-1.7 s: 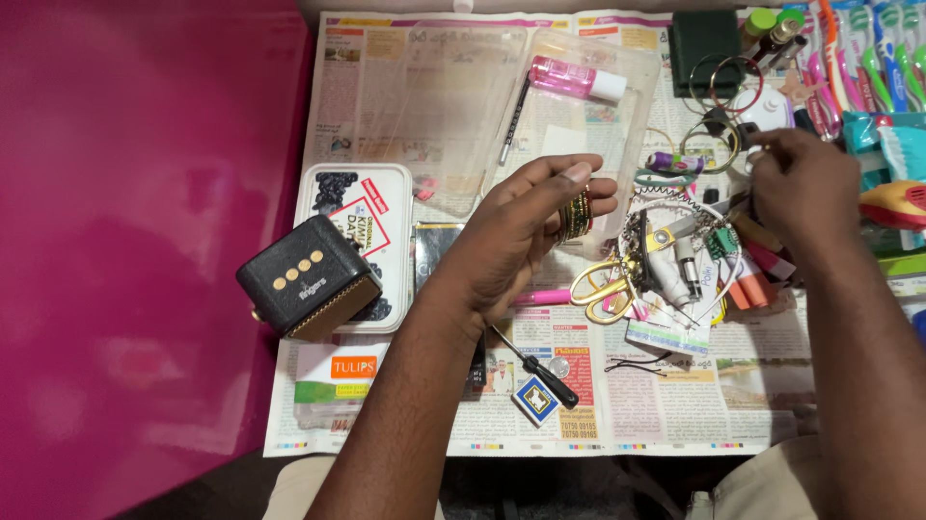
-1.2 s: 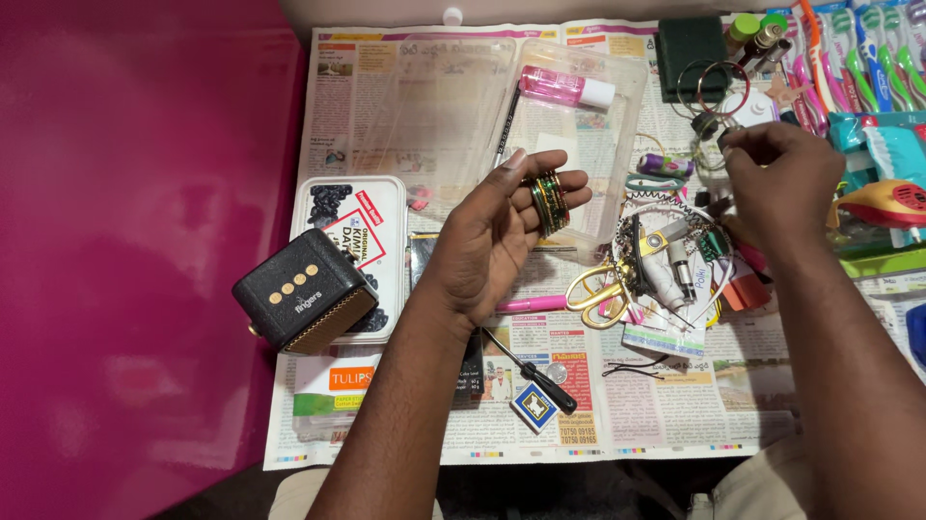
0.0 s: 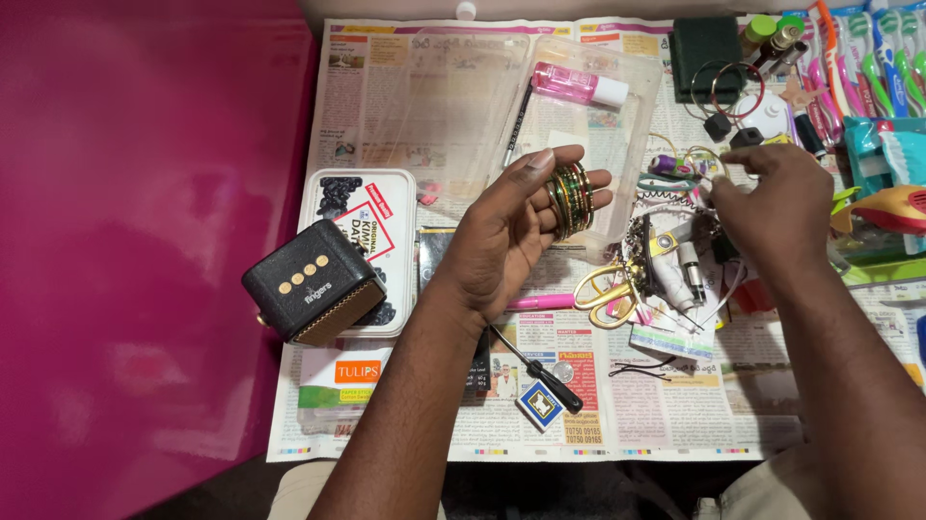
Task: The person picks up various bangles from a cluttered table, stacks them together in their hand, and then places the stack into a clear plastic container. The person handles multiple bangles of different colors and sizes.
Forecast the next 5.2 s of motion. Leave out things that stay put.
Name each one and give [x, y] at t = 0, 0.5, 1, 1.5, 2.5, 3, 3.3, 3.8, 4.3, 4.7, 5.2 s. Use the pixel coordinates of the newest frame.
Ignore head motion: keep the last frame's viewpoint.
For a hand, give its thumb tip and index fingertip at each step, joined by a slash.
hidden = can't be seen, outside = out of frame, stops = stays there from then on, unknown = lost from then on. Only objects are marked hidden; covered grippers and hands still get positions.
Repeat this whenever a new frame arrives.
red bangle: [738, 90] [738, 90] [738, 90] [738, 90] [782, 122] [612, 197] [600, 191] hidden hidden hidden hidden
dark green bangle: [716, 88] [716, 88] [716, 88] [716, 88] [765, 112] [606, 196] [594, 194] hidden hidden hidden hidden
gold bangle: [700, 169] [700, 169] [700, 169] [700, 169] [700, 169] [700, 169] [700, 169] [700, 169] [700, 169] [688, 161] [675, 153]
left hand: [540, 156]/[581, 153] [540, 160]/[582, 155] [538, 156]/[580, 153] [537, 157]/[581, 150] [530, 154]/[578, 149] [553, 166]/[595, 152] [530, 159]/[587, 155] [501, 149]/[567, 154] [492, 143]/[561, 145] stops
right hand: [716, 181]/[728, 163] [714, 168]/[726, 165] [660, 163]/[670, 149] [704, 148]/[726, 129] [802, 126]/[824, 114] [624, 216]/[639, 199] [604, 213]/[621, 178] [666, 168]/[673, 151] [720, 149]/[736, 152] [694, 133]/[703, 131] [691, 142]/[713, 142]

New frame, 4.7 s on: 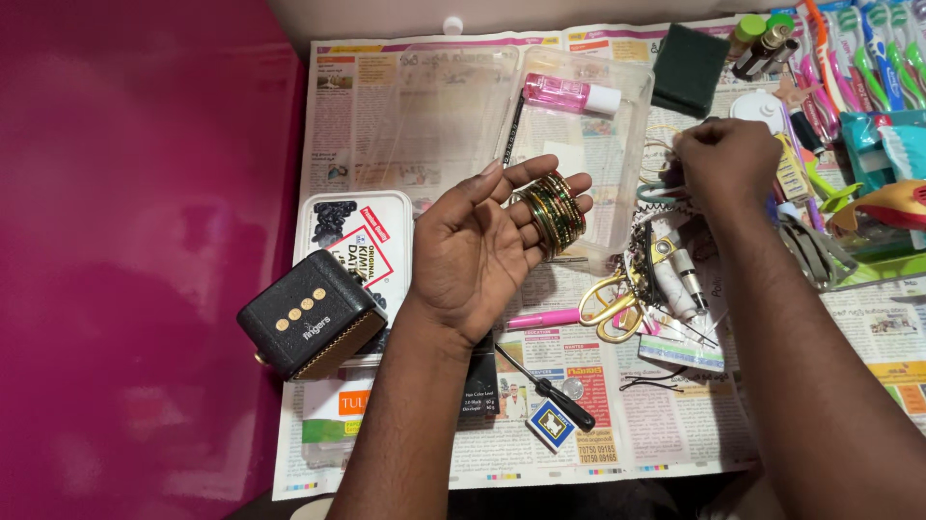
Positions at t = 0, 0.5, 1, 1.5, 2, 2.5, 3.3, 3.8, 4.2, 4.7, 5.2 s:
stack of green and gold bangles: [553, 212] [547, 215] [552, 216] [560, 231] [595, 256] [595, 243] [583, 241] [585, 244] [581, 246] [580, 242] [589, 237]
gold bangle: [672, 171] [667, 166] [726, 119] [692, 257] [671, 242] [662, 233] [639, 240] [634, 246] [633, 249] [696, 223] [679, 228]
gold bangle: [655, 162] [659, 168] [714, 122] [666, 242] [642, 237] [637, 235] [615, 238] [615, 244] [612, 246] [676, 219] [662, 225]
left hand: [486, 167]/[554, 163] [484, 169]/[550, 165] [494, 168]/[555, 166] [530, 185]/[571, 183] [637, 294]/[631, 230] [630, 284]/[629, 222] [615, 289]/[618, 197] [619, 295]/[618, 203] [618, 302]/[614, 206] [616, 270]/[616, 214] [605, 231]/[626, 236]
right hand: [682, 141]/[691, 138] [680, 149]/[701, 148] [743, 112]/[745, 73] [725, 225]/[687, 174] [682, 231]/[650, 167] [670, 248]/[642, 176] [632, 288]/[640, 186] [621, 290]/[622, 195] [619, 296]/[619, 201] [702, 249]/[667, 166] [707, 260]/[649, 169]

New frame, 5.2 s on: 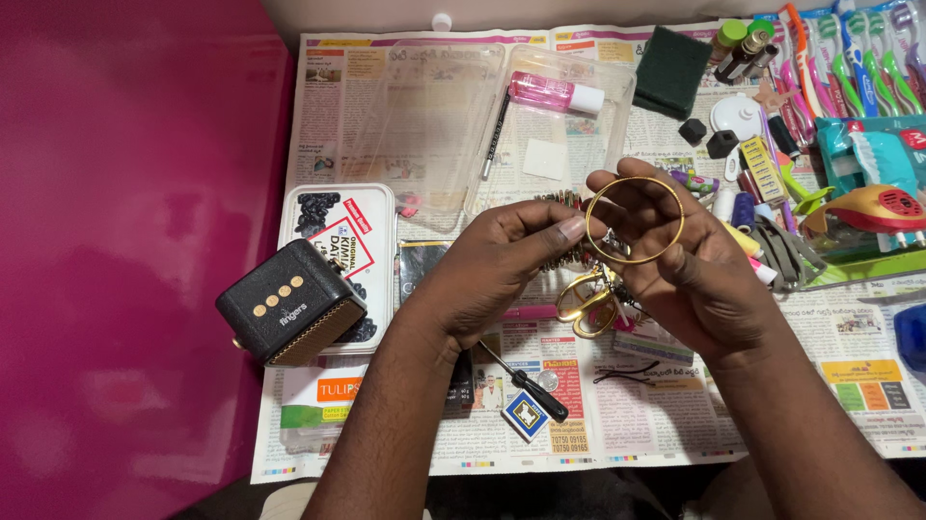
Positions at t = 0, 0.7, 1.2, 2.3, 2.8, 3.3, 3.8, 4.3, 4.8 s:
gold bangle: [635, 220] [633, 221] [578, 222] [635, 205] [676, 201] [718, 178] [725, 171] [720, 172] [690, 189]
gold bangle: [634, 220] [627, 224] [576, 222] [586, 230] [586, 229] [601, 228] [606, 230] [529, 207] [533, 211]
left hand: [579, 225]/[601, 231] [573, 230]/[591, 231] [569, 229]/[577, 228] [568, 234]/[579, 239] [562, 228]/[576, 230] [557, 220]/[578, 235] [557, 219]/[579, 237] [552, 213]/[576, 232] [555, 222]/[572, 236]
right hand: [673, 253]/[624, 165] [671, 247]/[621, 162] [624, 225]/[611, 187] [633, 251]/[638, 163] [688, 249]/[687, 143] [734, 220]/[725, 140] [752, 206]/[729, 138] [751, 200]/[721, 135] [697, 235]/[704, 144]

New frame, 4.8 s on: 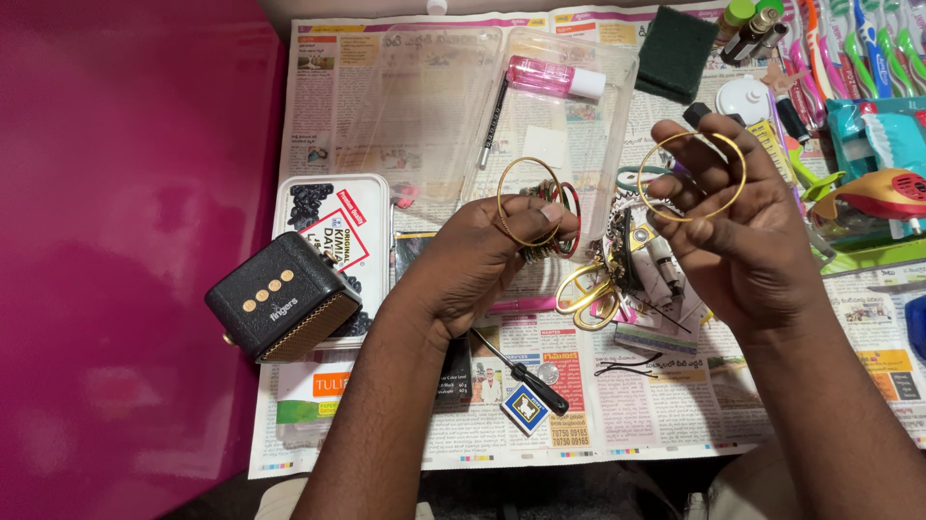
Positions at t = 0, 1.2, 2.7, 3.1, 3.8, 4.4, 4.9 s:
gold bangle: [692, 176] [662, 195] [679, 212] [680, 212] [671, 220] [664, 228] [664, 232]
right hand: [698, 224]/[706, 130] [699, 201]/[647, 164] [722, 152]/[707, 215] [715, 158]/[696, 206] [703, 163]/[709, 215] [703, 172]/[642, 164] [692, 173]/[663, 184]

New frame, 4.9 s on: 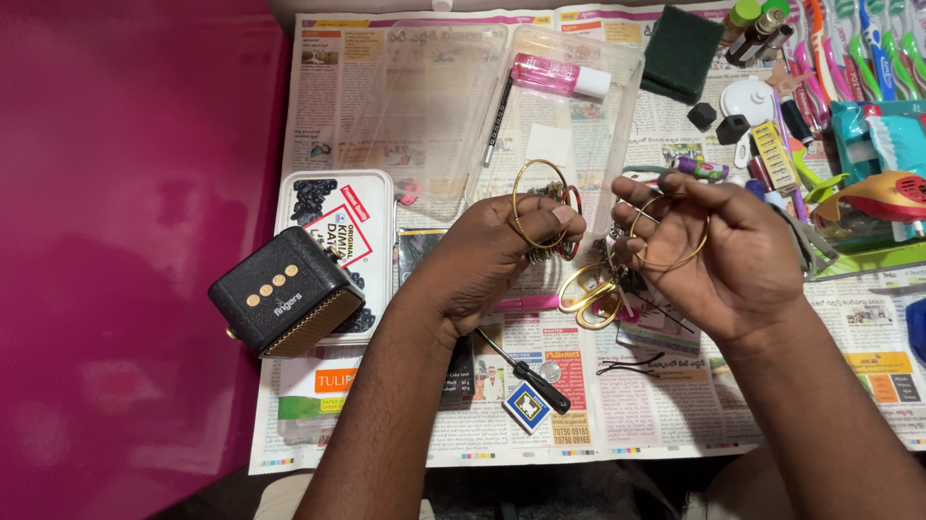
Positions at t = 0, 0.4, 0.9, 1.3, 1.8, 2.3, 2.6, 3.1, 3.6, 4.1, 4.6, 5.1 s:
gold bangle: [541, 204] [542, 203] [544, 203] [543, 203] [545, 205] [545, 206] [545, 208] [545, 207] [544, 206] [547, 204] [551, 224] [554, 230]
left hand: [568, 219]/[578, 230] [568, 217]/[581, 228] [570, 222]/[580, 233] [570, 218]/[582, 227] [574, 225]/[583, 228] [575, 224]/[584, 230] [576, 226]/[583, 230] [575, 227]/[583, 231] [572, 226]/[579, 233] [573, 221]/[583, 228] [582, 238]/[587, 245] [591, 238]/[585, 253]
right hand: [699, 173]/[670, 183] [696, 177]/[633, 168] [693, 170]/[632, 183] [695, 179]/[658, 193] [719, 155]/[660, 185] [727, 147]/[691, 215] [718, 149]/[701, 224] [702, 155]/[697, 227] [691, 159]/[695, 229] [737, 150]/[653, 194] [708, 162]/[643, 163] [721, 169]/[661, 143]

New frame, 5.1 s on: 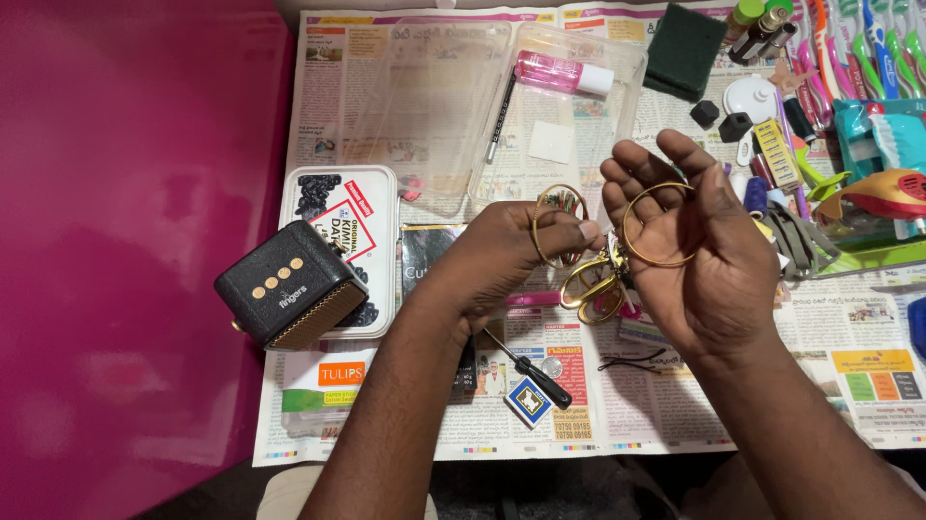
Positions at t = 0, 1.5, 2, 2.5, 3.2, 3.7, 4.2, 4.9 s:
stack of green and gold bangles: [561, 220] [549, 225] [542, 219] [542, 221] [547, 224] [553, 228] [558, 232] [569, 239]
gold bangle: [664, 225] [581, 256] [587, 263] [583, 268] [582, 268] [582, 262] [609, 239] [625, 219]
gold bangle: [557, 227] [577, 256] [585, 263] [581, 268] [579, 268] [579, 262] [605, 239] [622, 219]
left hand: [595, 234]/[588, 249] [604, 263]/[594, 260] [579, 254]/[568, 257] [584, 251]/[572, 260] [560, 243]/[558, 251] [565, 255]/[565, 271] [596, 264]/[593, 271] [613, 237]/[602, 268]
right hand: [726, 165]/[665, 139] [588, 312]/[573, 211] [582, 322]/[568, 212] [581, 324]/[566, 222] [577, 323]/[561, 223] [578, 317]/[567, 218] [606, 292]/[602, 192] [619, 261]/[623, 171]

